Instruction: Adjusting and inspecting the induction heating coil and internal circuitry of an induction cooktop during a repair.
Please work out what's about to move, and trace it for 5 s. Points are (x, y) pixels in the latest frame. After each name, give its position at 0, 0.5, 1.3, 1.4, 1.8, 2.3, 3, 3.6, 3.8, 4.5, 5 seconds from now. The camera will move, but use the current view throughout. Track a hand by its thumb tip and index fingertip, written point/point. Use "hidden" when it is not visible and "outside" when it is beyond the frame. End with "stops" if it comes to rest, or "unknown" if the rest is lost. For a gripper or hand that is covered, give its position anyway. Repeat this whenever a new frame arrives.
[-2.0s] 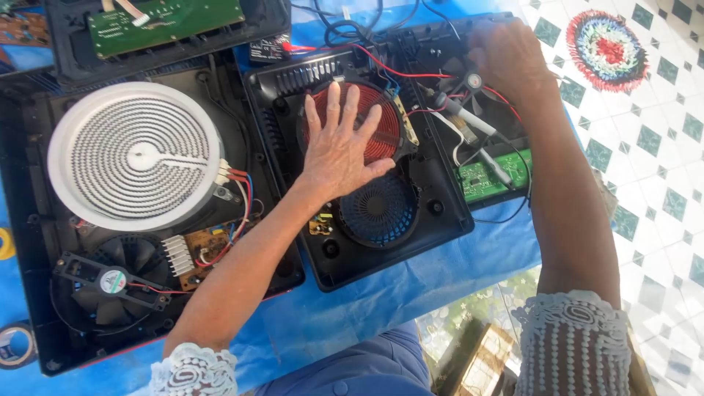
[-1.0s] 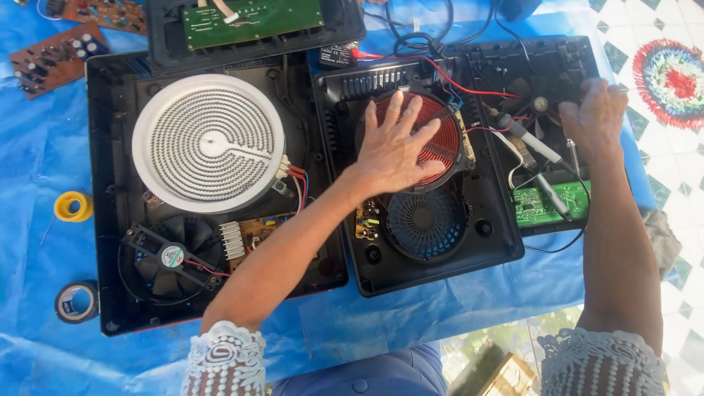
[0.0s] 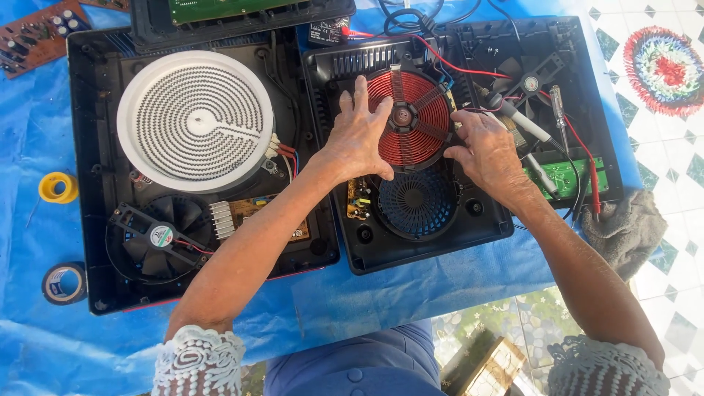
copper induction coil in black frame: (403, 117) (407, 109) (405, 83) (411, 82) (415, 96) (401, 101) (394, 107) (399, 108) (399, 106) (383, 46) (370, 40)
beige circuit board with heatsink: (450, 103) (450, 103) (450, 103) (450, 103) (450, 103) (450, 103) (425, 143) (428, 136) (429, 138) (419, 125) (416, 123)
left hand: (391, 180)/(386, 102) (396, 97)/(382, 81) (382, 75)/(382, 76) (383, 71)/(382, 74) (380, 75)/(379, 68) (415, 166)/(407, 85) (412, 149)/(411, 99) (415, 145)/(412, 99) (414, 141)/(410, 98) (360, 40)/(371, 24) (340, 30)/(354, 16)
right hand: (444, 152)/(453, 117) (463, 119)/(470, 103) (461, 57)/(454, 51) (472, 64)/(462, 60) (480, 112)/(475, 91) (448, 106)/(449, 86) (425, 134)/(427, 140) (427, 128)/(435, 140) (422, 120)/(426, 133) (444, 156)/(454, 114) (442, 150)/(450, 118)

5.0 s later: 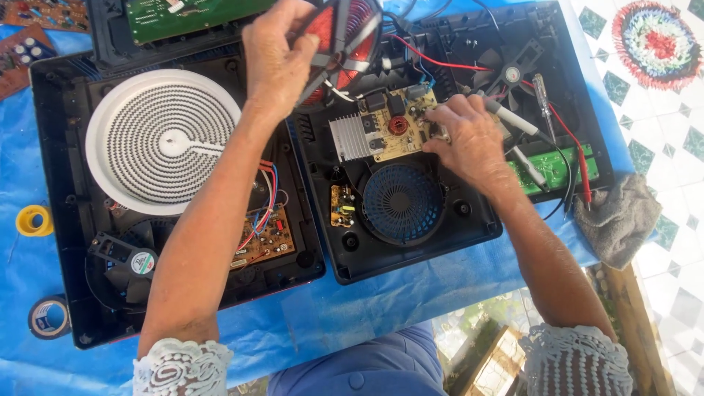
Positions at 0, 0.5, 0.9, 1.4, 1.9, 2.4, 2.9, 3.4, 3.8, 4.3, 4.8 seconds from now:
bunch of small metal screws: hidden hidden hidden hidden hidden hidden hidden hidden (434, 110) (364, 114) (366, 127)
left hand: (305, 38)/(317, 23) (339, 84)/(362, 62) (397, 158)/(409, 125) (396, 162)/(411, 129) (390, 157)/(410, 129) (391, 156)/(408, 131) (391, 161)/(403, 137) (391, 110)/(408, 107) (378, 91)/(406, 102) (366, 122)/(365, 128) (369, 127)/(372, 128)
right hand: (424, 149)/(430, 117) (430, 147)/(427, 115) (432, 141)/(425, 117) (509, 42)/(502, 36) (473, 31)/(473, 36) (464, 41)/(465, 38) (479, 41)/(467, 37) (495, 7)/(488, 6) (405, 105)/(403, 108) (366, 114)/(361, 113) (363, 122)/(365, 120)

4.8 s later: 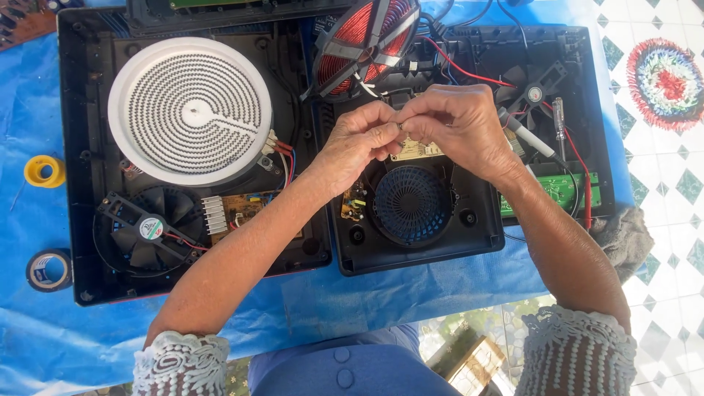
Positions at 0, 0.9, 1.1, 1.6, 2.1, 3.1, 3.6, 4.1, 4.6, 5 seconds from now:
bunch of small metal screws: (398, 124) (383, 117) (386, 119) hidden hidden hidden (353, 130) (370, 121) (393, 111) (396, 116)
left hand: (400, 125)/(403, 126) (384, 116)/(389, 116) (387, 119)/(391, 119) (373, 109)/(377, 109) (369, 112)/(373, 111) (369, 114)/(374, 113) (356, 91)/(370, 106) (356, 83)/(386, 101) (391, 115)/(395, 119) (395, 119)/(398, 124)
right hand: (399, 119)/(401, 118) (390, 110)/(385, 113) (393, 110)/(392, 118) (398, 99)/(406, 107) (391, 109)/(397, 114) (393, 111)/(393, 116) (393, 112)/(394, 116) (364, 130)/(374, 129) (391, 105)/(397, 101) (391, 119)/(400, 114)

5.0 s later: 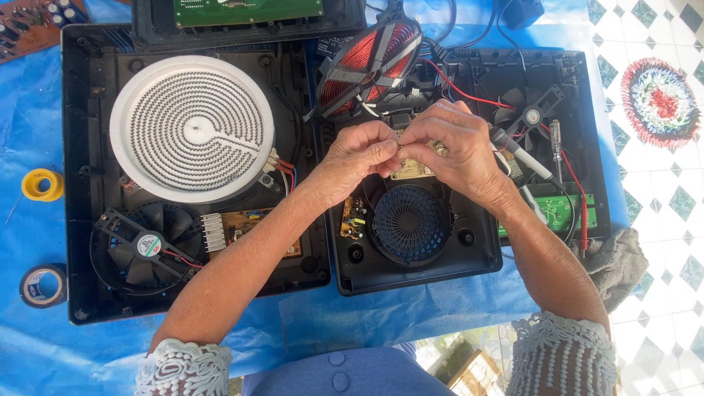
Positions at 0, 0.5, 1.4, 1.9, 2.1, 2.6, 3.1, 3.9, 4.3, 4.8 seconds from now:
beige circuit board with heatsink: (409, 152) (409, 152) (402, 146) (407, 146) (423, 146) (437, 147) stops
left hand: (397, 144)/(399, 148) (397, 148)/(400, 154) (380, 158)/(376, 156) (381, 166)/(381, 154) (385, 163)/(385, 151) (381, 168)/(385, 146) stops
right hand: (394, 146)/(402, 141) (408, 140)/(402, 152) (396, 152)/(404, 157) (393, 153)/(403, 157) (392, 154)/(402, 159) (613, 190)/(608, 179) (626, 226)/(612, 211) (604, 236)/(599, 230) (587, 223)/(584, 220) (580, 193)/(578, 197)

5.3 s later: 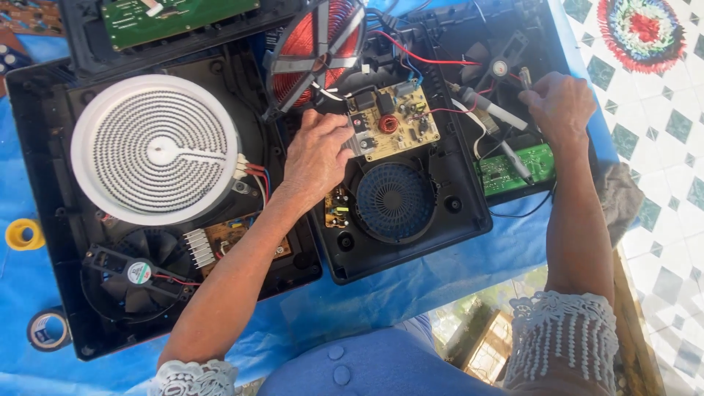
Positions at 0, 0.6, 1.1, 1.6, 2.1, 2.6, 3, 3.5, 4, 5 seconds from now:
clear-handled tester screwdriver: (529, 90) (589, 46) (405, 91) (388, 91) (386, 93) (385, 94) (379, 93) (356, 93) (346, 96) (337, 95)
left hand: (349, 153)/(347, 131) (353, 154)/(350, 130) (357, 144)/(355, 122) (359, 145)/(357, 124) (358, 144)/(357, 125) (358, 144)/(357, 126) (358, 144)/(356, 127) (358, 141)/(357, 127) (356, 140)/(355, 128) (351, 139)/(349, 136)
right hand: (521, 93)/(531, 100) (585, 49)/(605, 21) (395, 90)/(403, 80) (374, 96)/(382, 84) (372, 98)/(380, 88) (370, 101)/(378, 91) (366, 99)/(383, 63) (358, 99)/(356, 77) (338, 97)/(343, 87) (342, 90)/(325, 86)

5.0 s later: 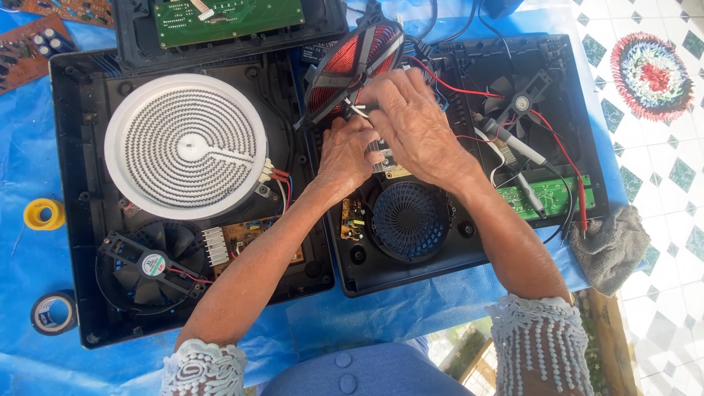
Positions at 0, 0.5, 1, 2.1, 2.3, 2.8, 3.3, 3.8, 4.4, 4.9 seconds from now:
left hand: (373, 154)/(371, 151) (372, 153)/(377, 146) (373, 153)/(378, 141) (374, 153)/(380, 140) (374, 152)/(381, 137) (371, 151)/(380, 140) (367, 153)/(372, 152) (370, 155)/(375, 138) (371, 153)/(378, 139) (371, 155)/(368, 145)
right hand: (380, 107)/(365, 102) (388, 114)/(365, 115) (375, 110)/(377, 107) (387, 112)/(373, 109) (386, 95)/(391, 100) (384, 103)/(382, 99) (372, 107)/(369, 101) (364, 111)/(367, 105) (393, 117)/(361, 102) (371, 113)/(379, 110)

